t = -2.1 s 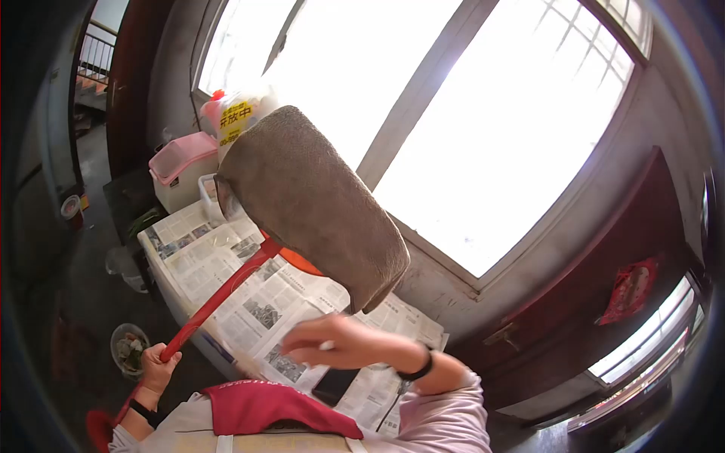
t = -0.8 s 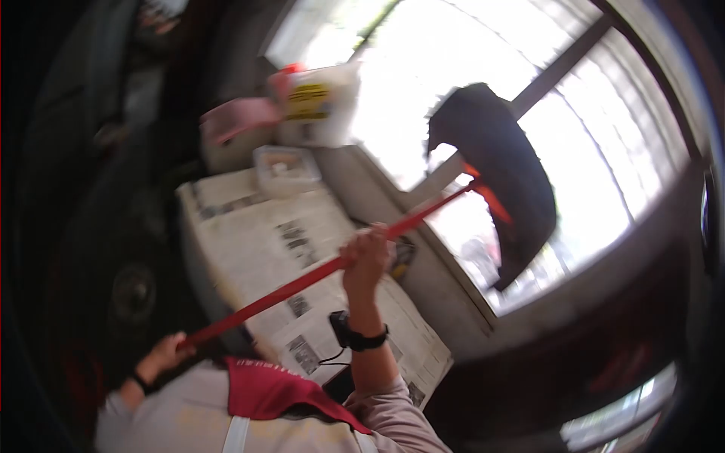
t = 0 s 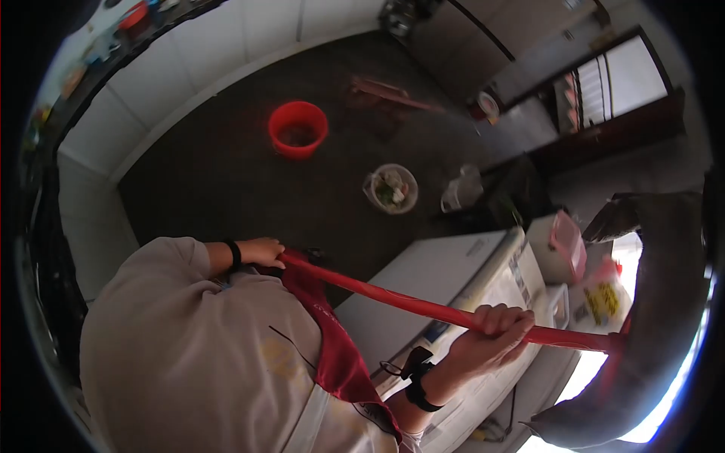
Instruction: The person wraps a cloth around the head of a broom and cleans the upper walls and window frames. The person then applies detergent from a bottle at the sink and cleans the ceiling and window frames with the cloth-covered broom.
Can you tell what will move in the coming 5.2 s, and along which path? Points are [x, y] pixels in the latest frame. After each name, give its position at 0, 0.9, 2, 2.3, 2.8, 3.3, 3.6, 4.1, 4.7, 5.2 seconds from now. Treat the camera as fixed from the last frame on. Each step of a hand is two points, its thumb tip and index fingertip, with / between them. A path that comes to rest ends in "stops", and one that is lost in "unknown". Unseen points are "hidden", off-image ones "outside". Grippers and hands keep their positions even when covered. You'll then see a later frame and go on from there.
red long-handled broom: [476, 322] outside outside outside outside outside outside outside outside outside
gray-brown cloth: [657, 317] outside outside outside outside outside outside outside outside outside
left hand: [284, 268]/[278, 256] [157, 109]/[157, 113] outside outside outside outside stops
right hand: [535, 313]/[510, 319] outside outside outside outside outside outside outside outside outside

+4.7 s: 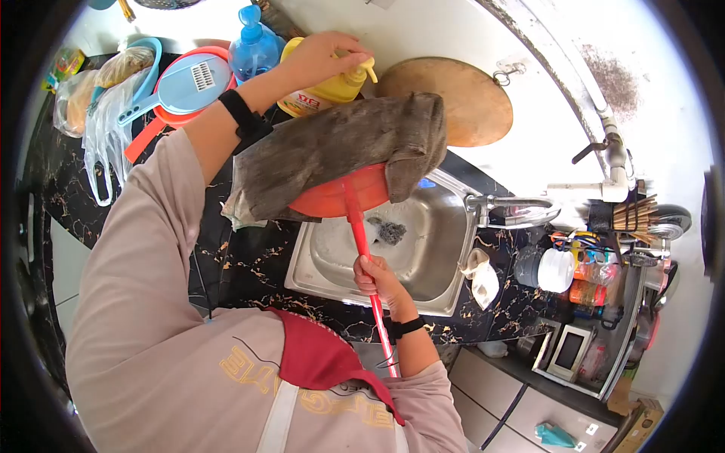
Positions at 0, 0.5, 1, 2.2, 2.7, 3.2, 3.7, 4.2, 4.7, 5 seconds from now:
red long-handled broom: [362, 247] [381, 245] [394, 256] [371, 361] outside outside hidden hidden hidden hidden
gray-brown cloth: [342, 145] [389, 140] [413, 155] [445, 276] outside hidden hidden hidden hidden hidden
left hand: [366, 61]/[367, 55] [361, 62]/[366, 58] [369, 60]/[370, 56] [259, 289]/[267, 278] outside outside outside outside outside outside
right hand: [364, 257]/[365, 274] [382, 253]/[371, 270] [394, 268]/[377, 283] [369, 375]/[353, 380] outside outside unknown

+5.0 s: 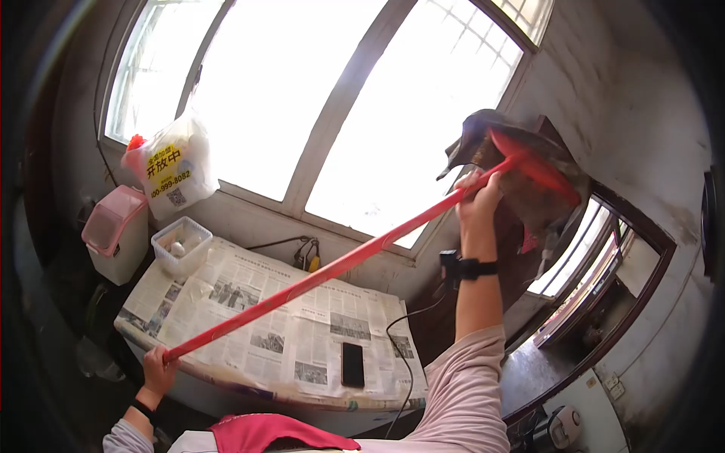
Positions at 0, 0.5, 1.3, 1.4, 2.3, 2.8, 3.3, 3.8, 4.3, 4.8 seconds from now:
red long-handled broom: [368, 249] [379, 145] [382, 136] [381, 138] [406, 166] [450, 131] [426, 218] [454, 165] [425, 166] [396, 206]
gray-brown cloth: [532, 153] [517, 31] [448, 38] [444, 37] [449, 55] [507, 65] [451, 101] [496, 94] [479, 84] [421, 89]
left hand: [183, 360]/[167, 361] [280, 256]/[274, 267] [332, 236]/[334, 252] [328, 237]/[336, 246] [257, 290]/[262, 295] [245, 291]/[251, 299] [256, 297]/[260, 304] [272, 294]/[276, 301] [303, 301]/[305, 309] [297, 315]/[300, 322]
right hand: [502, 172]/[480, 173] [440, 91]/[427, 92] [334, 222]/[333, 222] [335, 224]/[333, 226] [355, 258]/[353, 263] [417, 190]/[413, 195] [383, 323]/[380, 329] [422, 235]/[418, 246] [381, 247]/[379, 258] [354, 330]/[353, 336]

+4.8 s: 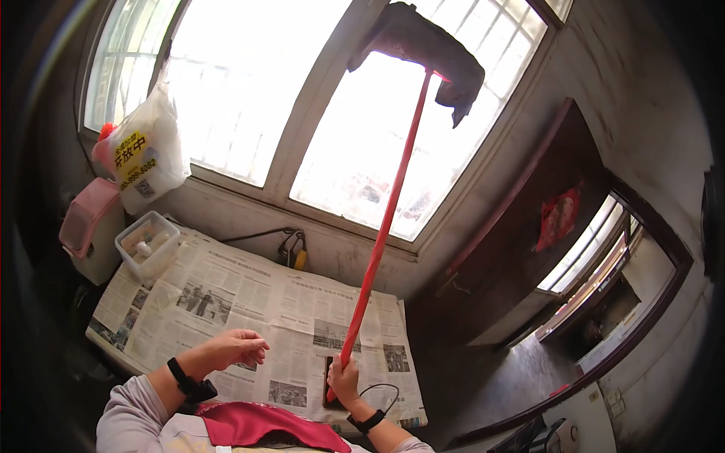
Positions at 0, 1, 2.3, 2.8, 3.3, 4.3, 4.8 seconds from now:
red long-handled broom: [394, 198] [377, 144] [318, 211] [303, 232] [330, 219] [338, 210] [269, 241]
gray-brown cloth: [431, 48] [463, 5] [473, 106] [417, 140] [445, 147] [471, 132] [377, 140]
left hand: [261, 342]/[266, 349] [302, 325]/[299, 329] [189, 392]/[178, 398] [181, 420]/[168, 424] [217, 373]/[206, 380] [201, 361]/[191, 362] [167, 410]/[155, 414]
right hand: [335, 354]/[335, 360] [311, 248]/[309, 249] [269, 241]/[272, 247] [235, 296]/[239, 298] [305, 229]/[306, 235] [306, 219]/[312, 217] [212, 286]/[220, 285]

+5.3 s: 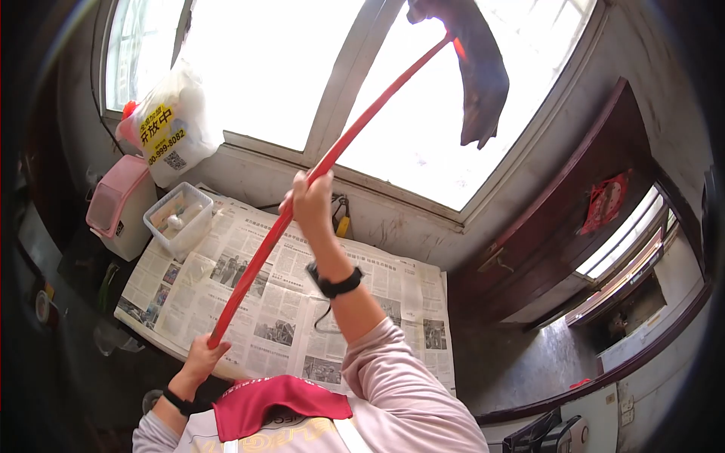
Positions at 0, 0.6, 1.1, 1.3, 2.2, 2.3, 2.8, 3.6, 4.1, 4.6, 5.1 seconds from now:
red long-handled broom: [328, 161] [320, 167] [281, 209] [290, 190] [294, 204] [286, 223] [337, 213] [385, 179] [425, 152] [311, 194] [268, 244]
gray-brown cloth: [480, 59] [486, 62] [402, 78] [429, 57] [451, 122] [432, 131] [471, 136] [524, 125] [556, 115] [479, 118] [376, 130]
left hand: [230, 344]/[224, 350] [215, 372]/[207, 377] [210, 398]/[201, 405] [219, 374]/[211, 382] [173, 380]/[161, 384] [168, 383]/[155, 387] [207, 358]/[198, 362] [255, 318]/[243, 325] [294, 302]/[282, 307] [181, 383]/[170, 387] [175, 412]/[163, 416]
right hand: [299, 174]/[307, 174] [266, 216]/[277, 214] [233, 264]/[241, 261] [256, 220]/[263, 218] [222, 269]/[230, 266] [222, 275]/[230, 271] [299, 237]/[304, 235] [374, 172]/[373, 178] [441, 119]/[431, 128] [279, 213]/[280, 215] [234, 268]/[236, 271]

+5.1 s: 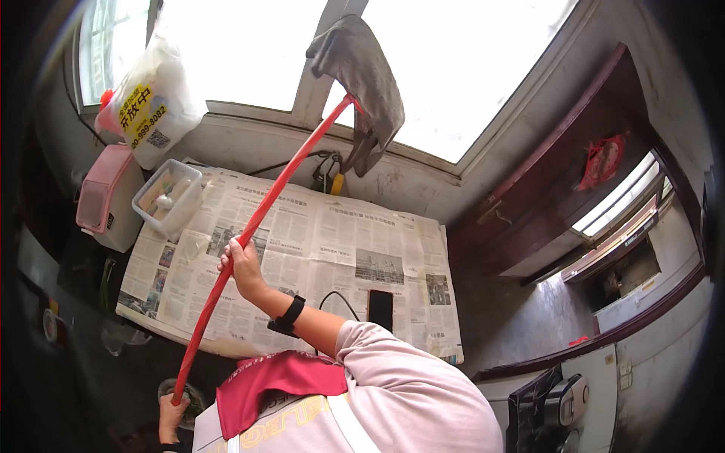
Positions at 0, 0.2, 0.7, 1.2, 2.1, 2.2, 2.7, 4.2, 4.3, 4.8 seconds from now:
red long-handled broom: [263, 210] [276, 205] [271, 208] [273, 209] [342, 176] [330, 183] [320, 208] [345, 167] [335, 180] [282, 247]
gray-brown cloth: [368, 82] [379, 84] [388, 86] [382, 89] [479, 74] [467, 84] [436, 103] [489, 80] [468, 88] [375, 120]
left hand: [189, 401]/[178, 408] [195, 388]/[185, 395] [192, 390]/[186, 396] [196, 382]/[189, 389] [222, 345]/[213, 352] [211, 356]/[201, 362] [205, 365]/[195, 374] [219, 357]/[207, 362] [208, 376]/[197, 380] [201, 430]/[197, 435]
right hand: [230, 239]/[232, 243] [245, 229]/[246, 234] [242, 233]/[242, 236] [246, 228]/[247, 233] [328, 175]/[329, 178] [307, 192]/[309, 196] [299, 217]/[301, 221] [382, 127]/[364, 134] [372, 141]/[353, 147] [286, 232]/[278, 243]

